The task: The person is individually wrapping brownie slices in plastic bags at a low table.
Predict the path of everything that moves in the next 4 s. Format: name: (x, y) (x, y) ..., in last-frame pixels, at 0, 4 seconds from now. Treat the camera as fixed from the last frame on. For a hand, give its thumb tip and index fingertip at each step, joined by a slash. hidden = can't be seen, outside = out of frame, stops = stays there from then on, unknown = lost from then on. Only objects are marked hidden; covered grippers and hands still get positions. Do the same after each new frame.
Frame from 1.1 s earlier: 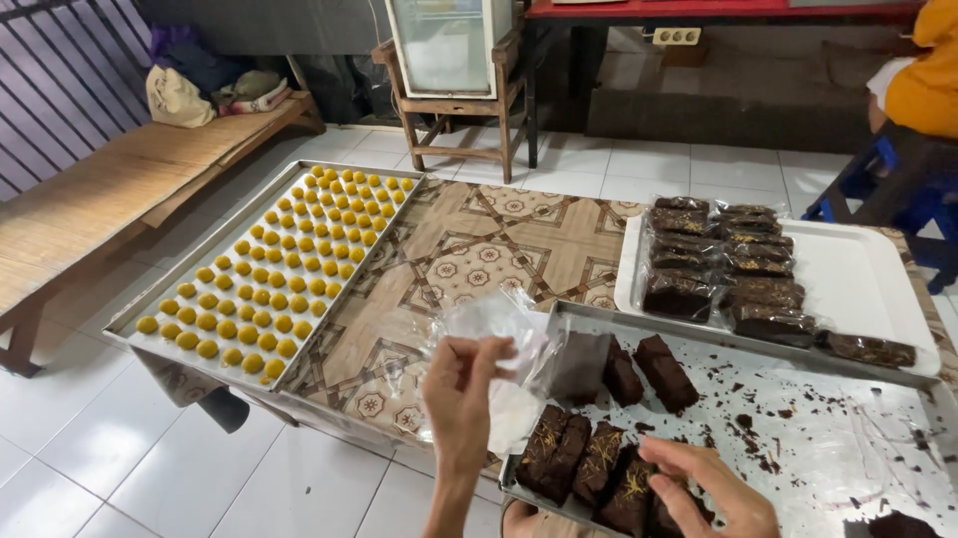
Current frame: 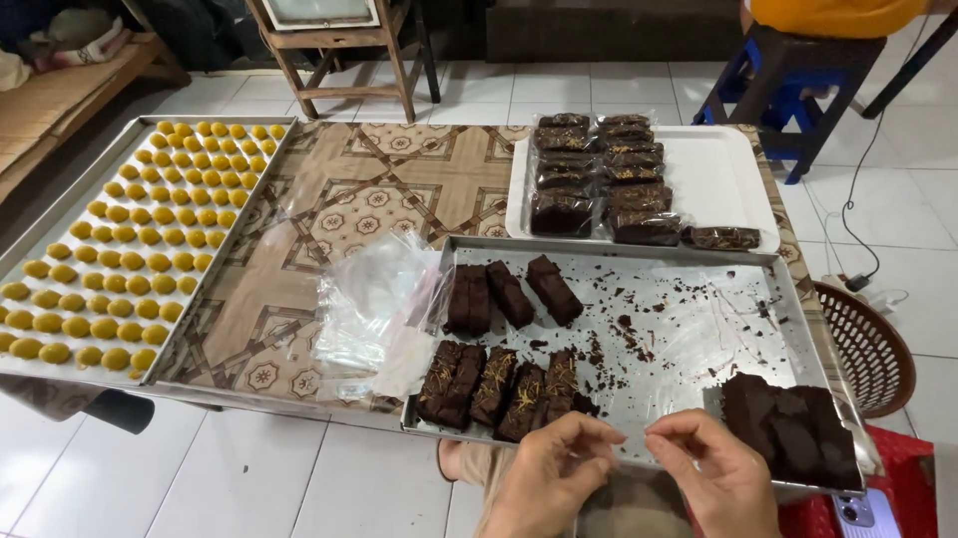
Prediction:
clear plastic bag: (635, 456) outside
left hand: (605, 469)/(618, 444) outside

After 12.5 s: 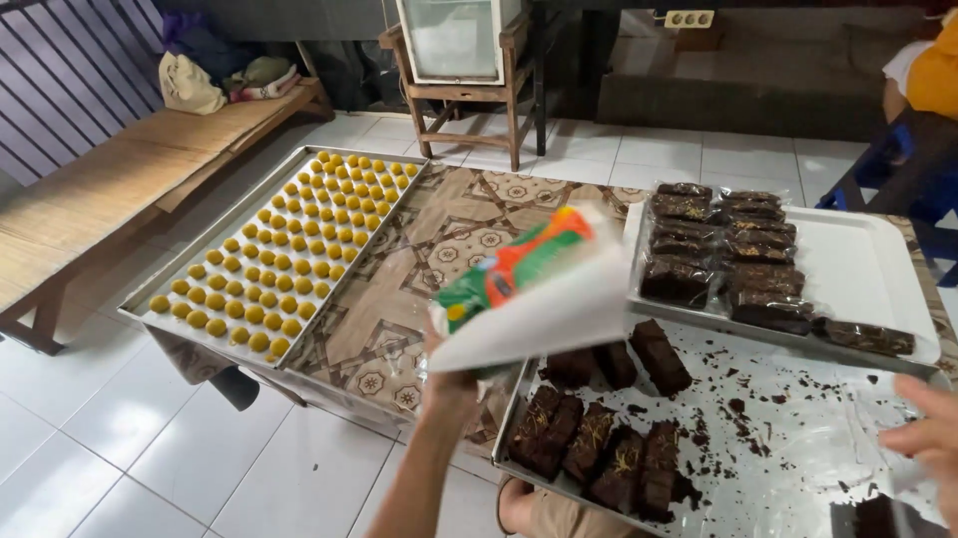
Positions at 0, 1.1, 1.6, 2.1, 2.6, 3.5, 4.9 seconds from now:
clear plastic bag: hidden (716, 527) (681, 530) outside (608, 532) (563, 518) (552, 504)
brownie slice with cheese topping: (659, 468) (659, 468) (659, 468) (659, 468) (659, 468) (659, 468) (694, 443)
green and white tissue pack: (527, 291) (466, 291) stops
left hand: (467, 330)/(445, 307) (667, 529)/(663, 517) (601, 487)/(611, 429) (587, 501)/(585, 474) (578, 503)/(584, 449) (485, 468)/(516, 448) (476, 460)/(504, 442)
right hand: (929, 448)/(914, 392) (772, 528)/(757, 518) unknown

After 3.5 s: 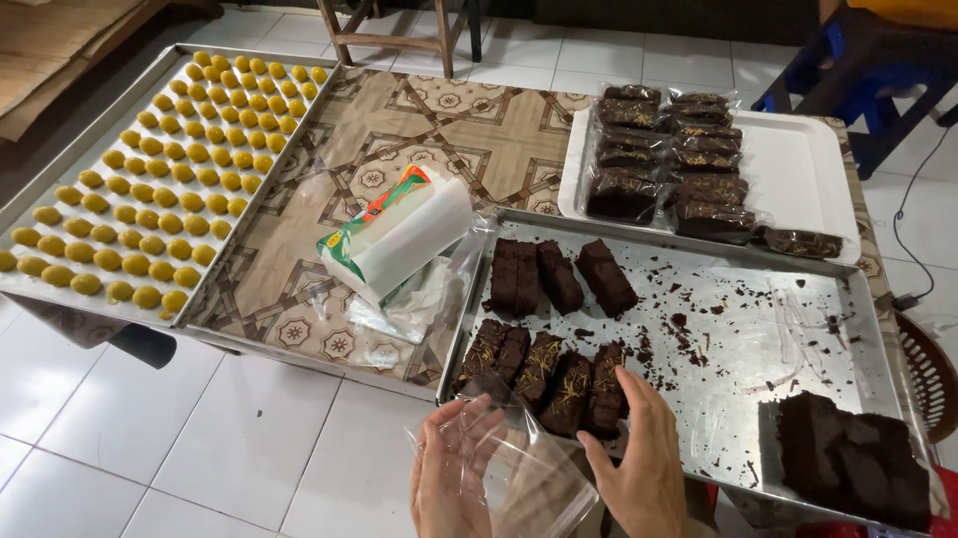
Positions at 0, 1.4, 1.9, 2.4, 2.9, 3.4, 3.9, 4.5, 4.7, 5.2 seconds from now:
clear plastic bag: (512, 471) (500, 457) (501, 446) (515, 417) (548, 337) (602, 323) (632, 315) (657, 315) (658, 320) (660, 327)
brownie slice with cheese topping: (606, 389) (640, 375) (633, 364) (643, 344) (713, 389) (682, 404) (671, 394) (649, 400) stops
left hand: (426, 430)/(460, 404) (417, 421)/(447, 398) (422, 415)/(452, 392) (432, 382)/(464, 361) (490, 303)/(518, 281) (542, 298)/(571, 268) (582, 294)/(606, 258) (615, 305)/(629, 268) (616, 305)/(627, 270) (626, 308)/(635, 271)
right hand: (582, 441)/(622, 375) (645, 418)/(679, 358) (647, 394)/(665, 361) (664, 368)/(678, 349) (737, 424)/(731, 373) (711, 430)/(705, 390) (703, 418)/(696, 376) (681, 421)/(675, 381) (677, 425)/(678, 379) (688, 417)/(681, 374)

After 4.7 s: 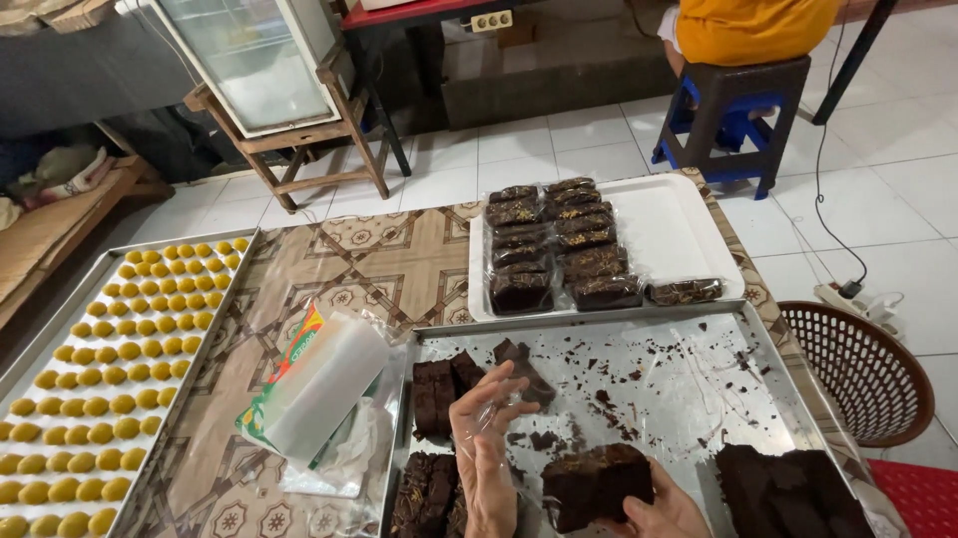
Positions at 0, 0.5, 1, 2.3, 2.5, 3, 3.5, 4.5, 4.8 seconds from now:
clear plastic bag: (528, 430) (538, 434) (539, 437) (551, 442) (555, 443) (561, 435) (563, 438) (570, 442) (552, 426)
left hand: (479, 431)/(498, 385) (500, 425)/(506, 384) (514, 417)/(510, 375) (487, 420)/(552, 376) (494, 425)/(565, 381) (584, 463)/(580, 404) (582, 474)/(591, 441) (617, 520)/(483, 428) (609, 528)/(559, 440)
right hand: (630, 506)/(622, 453) (631, 498)/(618, 450) (625, 504)/(609, 455) (641, 468)/(602, 457) (639, 468)/(603, 452) (647, 503)/(623, 433) (627, 514)/(630, 436) (640, 518)/(648, 477) (655, 486)/(631, 473)

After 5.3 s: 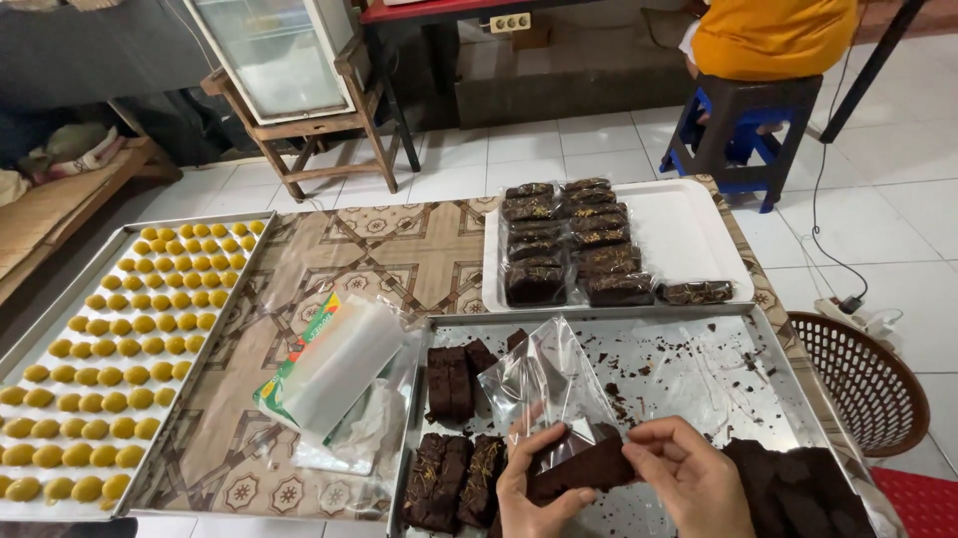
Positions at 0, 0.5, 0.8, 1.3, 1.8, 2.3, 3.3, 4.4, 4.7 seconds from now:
clear plastic bag: (554, 400) (551, 398) (554, 391) (575, 394) (595, 402) (599, 405) (611, 419) (614, 421) (616, 431)
brownie slice with cheese topping: (581, 466) (567, 455) (565, 444) (587, 440) (603, 438) (602, 428) (611, 436) (615, 436) (614, 443)
left hand: (592, 497)/(568, 433) (589, 488)/(553, 420) (587, 477)/(548, 421) (586, 475)/(545, 408) (563, 482)/(540, 415) (558, 456)/(547, 459) (542, 449)/(541, 427) (561, 460)/(555, 432) (563, 463)/(553, 423)
right hand: (635, 459)/(628, 444) (622, 462)/(615, 455) (623, 462)/(614, 449) (659, 459)/(648, 456) (670, 455)/(663, 452) (668, 457)/(660, 456) (672, 467)/(672, 462) stops

